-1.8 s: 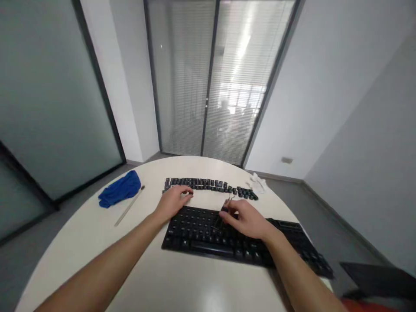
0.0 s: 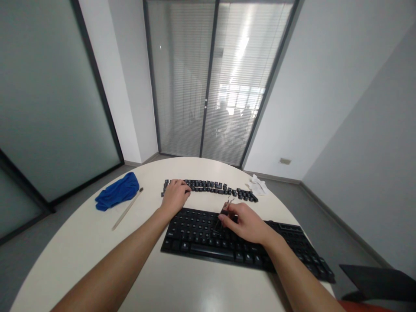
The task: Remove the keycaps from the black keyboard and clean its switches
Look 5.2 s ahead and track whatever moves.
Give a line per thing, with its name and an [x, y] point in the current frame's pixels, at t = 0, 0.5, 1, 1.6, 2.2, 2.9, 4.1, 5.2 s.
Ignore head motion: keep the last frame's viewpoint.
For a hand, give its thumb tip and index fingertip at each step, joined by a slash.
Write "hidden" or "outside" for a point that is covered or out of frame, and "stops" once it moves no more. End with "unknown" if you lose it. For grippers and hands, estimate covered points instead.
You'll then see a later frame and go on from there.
left hand: [189, 192]/[191, 192] [201, 197]/[203, 198] [205, 237]/[210, 224] [205, 237]/[210, 227] [206, 238]/[211, 226] [209, 247]/[211, 228] [215, 231]/[214, 225] [216, 223]/[221, 218]
right hand: [220, 216]/[224, 221] [220, 216]/[222, 221] [215, 220]/[221, 225] [215, 224]/[221, 230] [216, 217]/[215, 222] [218, 210]/[218, 217] [223, 202]/[223, 208] [225, 197]/[226, 202]

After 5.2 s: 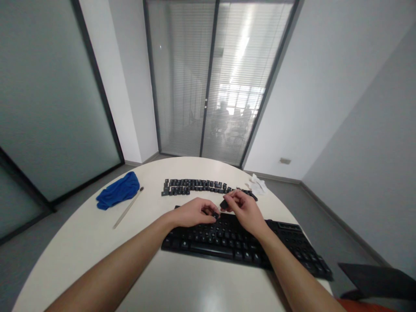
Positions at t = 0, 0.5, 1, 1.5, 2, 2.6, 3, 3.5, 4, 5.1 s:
wire keycap puller: [224, 205] [224, 204] [225, 203] [223, 205] [224, 207] [224, 207] [223, 207] [222, 207] [221, 209] [225, 214]
black keycap: [216, 216] [217, 214] [216, 212] [216, 214] [197, 193] [196, 195] [196, 195] [195, 193] stops
left hand: [215, 222]/[220, 216] [218, 223]/[218, 208] [217, 219]/[221, 212] [220, 218]/[220, 216] [198, 194]/[197, 193] [197, 198]/[197, 195] [194, 197]/[197, 193] [193, 194]/[196, 193] [194, 194]/[197, 193] [213, 217]/[215, 213]
right hand: [225, 196]/[226, 201] [225, 195]/[226, 200] [226, 194]/[227, 200] [223, 197]/[225, 202] [224, 198]/[225, 204] [223, 199]/[224, 205] [223, 199]/[224, 205] [222, 200]/[223, 206] [221, 201]/[223, 207] [222, 205]/[225, 212]

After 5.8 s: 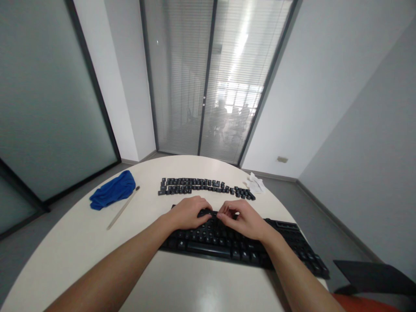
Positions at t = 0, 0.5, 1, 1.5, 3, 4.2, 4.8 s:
wire keycap puller: [221, 218] [222, 219] [222, 218] [222, 216] [220, 202] [216, 206] [217, 206]
black keycap: hidden hidden hidden [218, 230] [208, 207] stops
right hand: [219, 215]/[222, 221] [219, 220]/[222, 224] [219, 211]/[221, 216] [218, 209]/[221, 214] [222, 199]/[221, 198] [216, 203]/[215, 204] [218, 202]/[217, 204]

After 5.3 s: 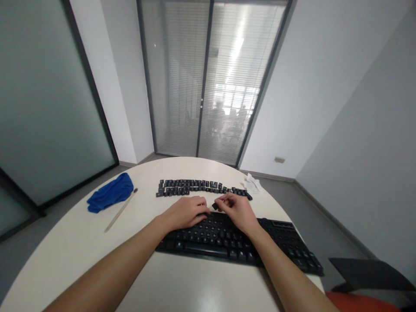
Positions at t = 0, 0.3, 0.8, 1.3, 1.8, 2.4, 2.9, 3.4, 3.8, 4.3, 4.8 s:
black keycap: [204, 211] [204, 212] [197, 195] [194, 193] [194, 192] [196, 195] [197, 201] [198, 202] [197, 200] stops
left hand: [205, 216]/[209, 215] [207, 215]/[209, 216] [196, 198]/[197, 197] [195, 194]/[196, 194] [194, 194]/[196, 194] [196, 196]/[197, 197] [198, 198]/[199, 201] [200, 199]/[201, 197] [198, 199]/[200, 201] [192, 199]/[197, 199] [197, 201]/[201, 198]

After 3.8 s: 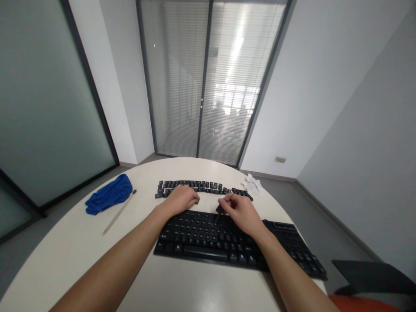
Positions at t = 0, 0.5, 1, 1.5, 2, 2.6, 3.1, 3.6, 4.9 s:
wire keycap puller: [220, 209] [220, 209] [220, 209] [220, 209] [224, 208] [224, 216] [213, 222] [214, 218] [220, 210]
black keycap: [196, 202] [195, 201] [196, 200] [193, 195] stops
left hand: [197, 201]/[199, 202] [191, 201]/[196, 201] [196, 203]/[200, 200] [193, 196]/[196, 196] [192, 194]/[194, 194] [208, 226]/[211, 214] [199, 224]/[202, 214] [205, 249]/[209, 229] [211, 229]/[214, 221]
right hand: [219, 199]/[221, 208] [220, 200]/[221, 208] [220, 200]/[221, 209] [219, 200]/[222, 209] [223, 195]/[226, 207] [219, 207]/[224, 216] [207, 223]/[210, 226] [210, 212]/[213, 219] [218, 201]/[220, 206]

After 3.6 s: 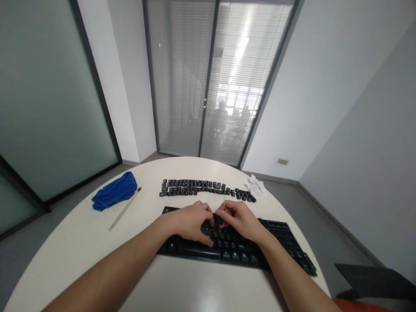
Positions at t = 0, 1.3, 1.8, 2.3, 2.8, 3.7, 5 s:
wire keycap puller: [219, 218] [225, 209] [224, 211] [224, 209] [228, 208] [229, 210] [226, 217]
black keycap: hidden [219, 222] [218, 223] [217, 222] [207, 199] [204, 193] [200, 193]
left hand: [210, 247]/[213, 228] [217, 228]/[219, 220] [216, 233]/[219, 217] [216, 227]/[219, 225] [207, 202]/[209, 199] [204, 195]/[203, 194] [214, 223]/[216, 215]
right hand: [216, 211]/[218, 218] [224, 201]/[225, 206] [221, 201]/[224, 209] [221, 200]/[225, 207] [226, 197]/[230, 206] [226, 199]/[230, 209] [222, 206]/[228, 217]

